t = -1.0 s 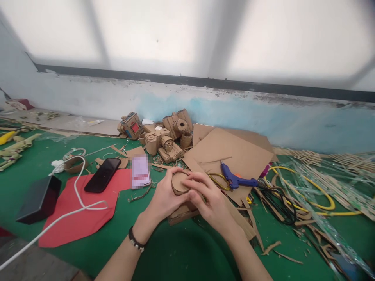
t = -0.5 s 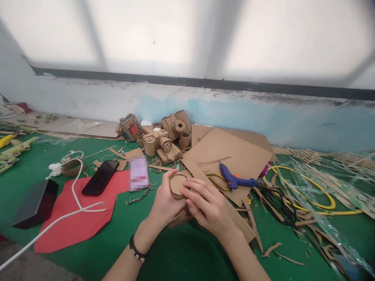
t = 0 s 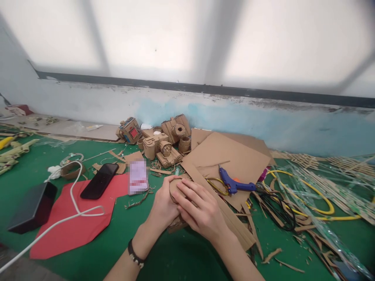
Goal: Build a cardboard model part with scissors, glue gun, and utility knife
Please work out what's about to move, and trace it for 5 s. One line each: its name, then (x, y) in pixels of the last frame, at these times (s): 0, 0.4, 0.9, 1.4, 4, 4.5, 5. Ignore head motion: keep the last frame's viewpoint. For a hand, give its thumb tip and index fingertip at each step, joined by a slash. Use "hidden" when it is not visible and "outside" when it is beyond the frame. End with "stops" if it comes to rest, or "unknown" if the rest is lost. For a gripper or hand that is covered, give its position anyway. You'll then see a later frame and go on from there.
cardboard box model with cylinder: (178, 212) (177, 213) (181, 209) (182, 210) (186, 207) (188, 210) (189, 212)
left hand: (184, 196)/(178, 180) (185, 195)/(179, 180) (189, 204)/(174, 173) (184, 197)/(180, 178) (188, 205)/(178, 181) unknown
right hand: (181, 204)/(172, 193) (182, 203)/(170, 193) (189, 188)/(185, 176) (188, 191)/(180, 178) (165, 154)/(158, 153) (154, 178)/(152, 173) (161, 171)/(157, 169)

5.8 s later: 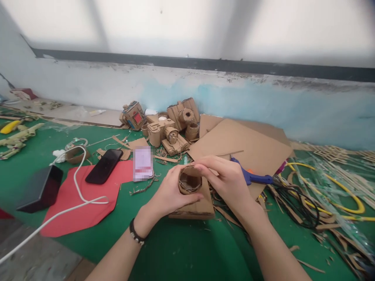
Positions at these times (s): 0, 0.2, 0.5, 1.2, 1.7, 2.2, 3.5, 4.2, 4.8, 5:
round cardboard disc: (192, 170) (211, 166) (214, 166) (211, 167) (192, 177) stops
right hand: (197, 164)/(193, 169) (218, 157)/(210, 164) (221, 165)/(213, 169) (216, 169)/(209, 165) (202, 184)/(193, 175) (201, 191)/(189, 186) (188, 183)/(184, 167) (206, 187)/(193, 177) (207, 193)/(190, 184) (209, 197)/(190, 187)

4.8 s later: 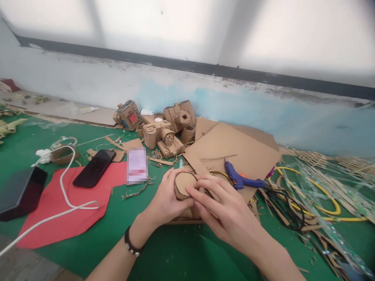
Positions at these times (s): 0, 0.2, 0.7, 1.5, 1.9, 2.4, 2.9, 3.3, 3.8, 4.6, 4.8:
left hand: (196, 198)/(188, 174) (196, 197)/(188, 173) (192, 196)/(188, 173) (199, 200)/(191, 174) (196, 199)/(190, 172) (199, 199)/(190, 172) (199, 199)/(188, 172) (199, 198)/(189, 173) (201, 200)/(189, 172) (201, 206)/(190, 174) (196, 203)/(191, 188)
right hand: (203, 198)/(186, 189) (205, 203)/(186, 193) (201, 199)/(189, 199) (194, 185)/(192, 183) (190, 191)/(195, 196) (197, 187)/(201, 185) (197, 186)/(204, 185) (199, 183)/(202, 178) (193, 190)/(196, 173) (198, 192)/(199, 202) (202, 191)/(196, 200)

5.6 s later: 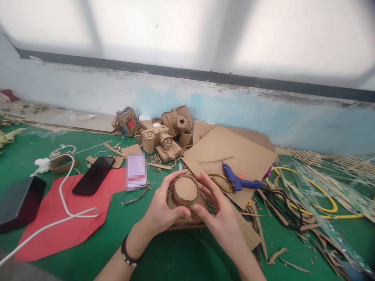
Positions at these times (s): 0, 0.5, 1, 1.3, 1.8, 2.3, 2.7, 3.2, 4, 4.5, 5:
round cardboard disc: (186, 188) (185, 189) (186, 188) (187, 188) (186, 188) (186, 188) (186, 188) (188, 183) (183, 199) (186, 195) (186, 195)
cardboard box model with cylinder: (187, 207) (186, 207) (186, 207) (187, 207) (186, 207) (185, 205) (184, 205) (184, 200) (183, 213) (186, 213) (186, 212)
left hand: (190, 214)/(183, 172) (186, 201)/(185, 176) (186, 204)/(189, 191) (190, 205)/(183, 176) (185, 205)/(177, 168) (142, 176)/(162, 173) (163, 203)/(157, 178) (185, 200)/(178, 176) (182, 218)/(177, 184) (190, 217)/(187, 194) (193, 207)/(188, 179)
right hand: (193, 202)/(199, 174) (188, 200)/(191, 175) (189, 199)/(190, 177) (190, 199)/(193, 177) (190, 200)/(193, 178) (189, 217)/(194, 194) (191, 216)/(194, 194) (200, 214)/(203, 194) (186, 215)/(184, 193) (247, 195)/(245, 189) (237, 191)/(233, 180)

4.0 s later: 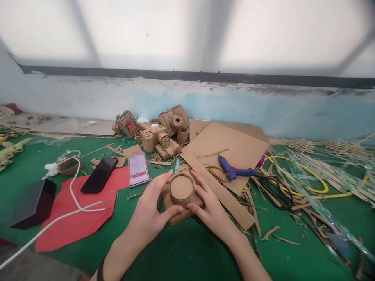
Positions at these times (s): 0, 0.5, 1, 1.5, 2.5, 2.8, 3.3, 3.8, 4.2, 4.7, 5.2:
round cardboard disc: (181, 187) (183, 183) (183, 183) (180, 184) (184, 185) (184, 185) (184, 185) (201, 172) (204, 173) (205, 176) (202, 176)
left hand: (181, 203)/(174, 174) (188, 202)/(185, 182) (191, 193)/(185, 170) (192, 203)/(182, 172) (186, 200)/(183, 178) (187, 201)/(183, 178) (188, 200)/(183, 179) (191, 202)/(177, 173) (196, 197)/(184, 171) (191, 199)/(183, 176) (193, 197)/(182, 176)
right hand: (185, 202)/(182, 183) (241, 181)/(240, 177) (231, 179)/(228, 169) (169, 199)/(171, 167) (175, 194)/(185, 165) (178, 199)/(183, 173) (180, 196)/(182, 173) (208, 169)/(209, 169) (208, 172)/(211, 173) (210, 174)/(212, 172) (204, 179)/(203, 169)

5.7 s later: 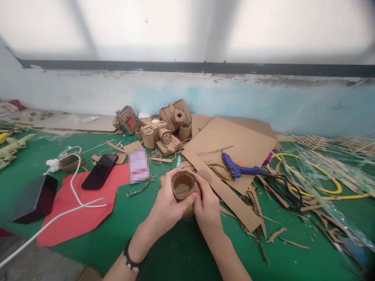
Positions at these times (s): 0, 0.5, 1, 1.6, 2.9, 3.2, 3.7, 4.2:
left hand: (194, 193)/(182, 172) (193, 188)/(179, 169) (190, 187)/(176, 169) (188, 199)/(177, 168) (187, 197)/(180, 169) (186, 197)/(182, 170) (191, 200)/(181, 169) (192, 198)/(185, 172)

